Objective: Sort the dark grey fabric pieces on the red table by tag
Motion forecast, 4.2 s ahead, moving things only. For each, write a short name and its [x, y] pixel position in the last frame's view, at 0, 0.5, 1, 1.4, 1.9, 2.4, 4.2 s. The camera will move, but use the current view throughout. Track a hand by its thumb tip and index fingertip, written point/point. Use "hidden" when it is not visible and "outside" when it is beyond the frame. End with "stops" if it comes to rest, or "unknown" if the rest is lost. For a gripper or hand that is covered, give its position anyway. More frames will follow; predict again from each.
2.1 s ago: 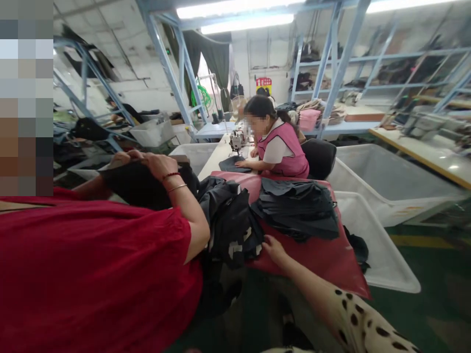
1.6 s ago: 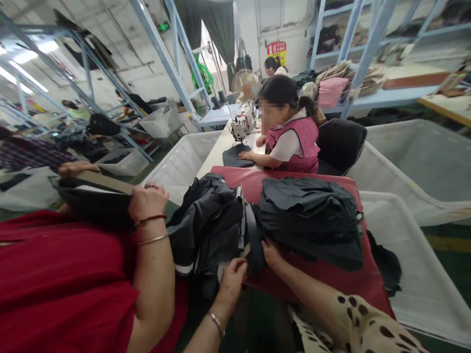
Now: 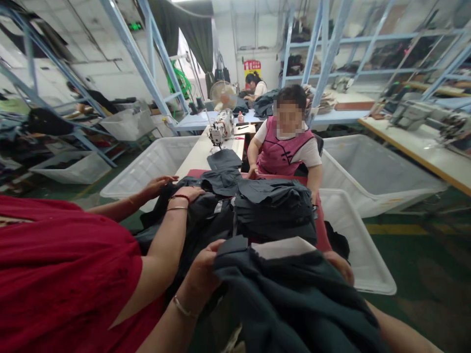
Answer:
dark grey fabric piece: [287, 294] [324, 293] [299, 300] [302, 286] [291, 257] [294, 268] [294, 268]
dark grey fabric piece: hidden hidden [220, 244] [220, 244] [220, 244] [222, 236] [235, 232]
left hand: [229, 257]/[229, 251] [250, 244]/[254, 251] [287, 254]/[288, 253] [258, 258]/[258, 256] [250, 254]/[251, 254] [235, 250]/[235, 244] [248, 241]/[248, 239]

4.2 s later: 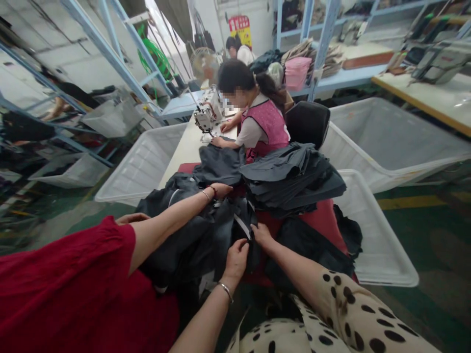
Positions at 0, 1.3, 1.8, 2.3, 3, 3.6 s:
dark grey fabric piece: [232, 233] hidden [319, 281] [323, 273] [302, 270] hidden
dark grey fabric piece: hidden hidden hidden hidden [230, 234] [301, 276]

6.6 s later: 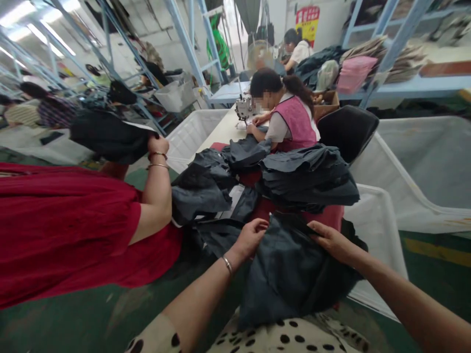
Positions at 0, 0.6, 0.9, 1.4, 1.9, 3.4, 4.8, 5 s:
dark grey fabric piece: [294, 273] [287, 263] [287, 263] [287, 263] [287, 263] hidden hidden hidden
dark grey fabric piece: [217, 240] [233, 250] [226, 240] [223, 219] [238, 219] [291, 246] [286, 243] [286, 243]
dark grey fabric piece: hidden hidden hidden hidden hidden hidden [242, 220] [232, 228]
right hand: [309, 237]/[306, 236] [253, 230]/[248, 221] [230, 219]/[228, 220] [243, 214]/[243, 200] [245, 233]/[236, 227] [291, 211]/[286, 213] [244, 220]/[242, 220] [234, 241]/[231, 236]

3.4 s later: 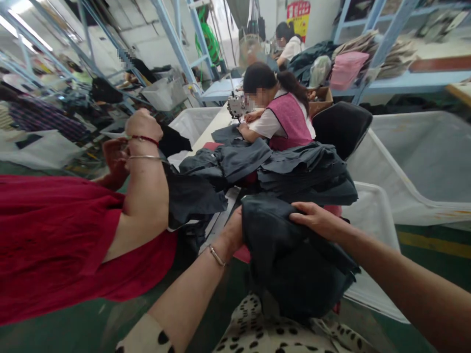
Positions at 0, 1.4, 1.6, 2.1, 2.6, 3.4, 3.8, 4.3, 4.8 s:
dark grey fabric piece: hidden [230, 226] [220, 237] [247, 300] outside [248, 318] [289, 280] stops
dark grey fabric piece: hidden hidden hidden hidden hidden [203, 248] [218, 230] [212, 232] [205, 244]
left hand: [254, 217]/[257, 213] [235, 241]/[231, 235] [223, 231]/[225, 228] [208, 286]/[218, 268] [202, 267]/[207, 279] [236, 255]/[237, 252] [217, 241]/[217, 232] [214, 250]/[219, 252] [209, 260]/[216, 251]
right hand: [289, 218]/[284, 220] [239, 227]/[237, 226] [229, 251]/[226, 246] [261, 234]/[253, 247] [263, 309]/[277, 320] [290, 261]/[292, 260] [303, 256]/[301, 246] [228, 232]/[229, 237] [202, 277]/[205, 268]

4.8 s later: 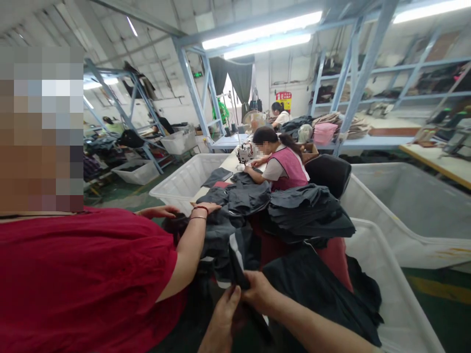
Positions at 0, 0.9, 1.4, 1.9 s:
dark grey fabric piece: [235, 267] [267, 338] [259, 331] [257, 322]
left hand: [238, 285]/[239, 280] [215, 311]/[224, 297] [228, 271]/[230, 276] [239, 260]/[240, 253]

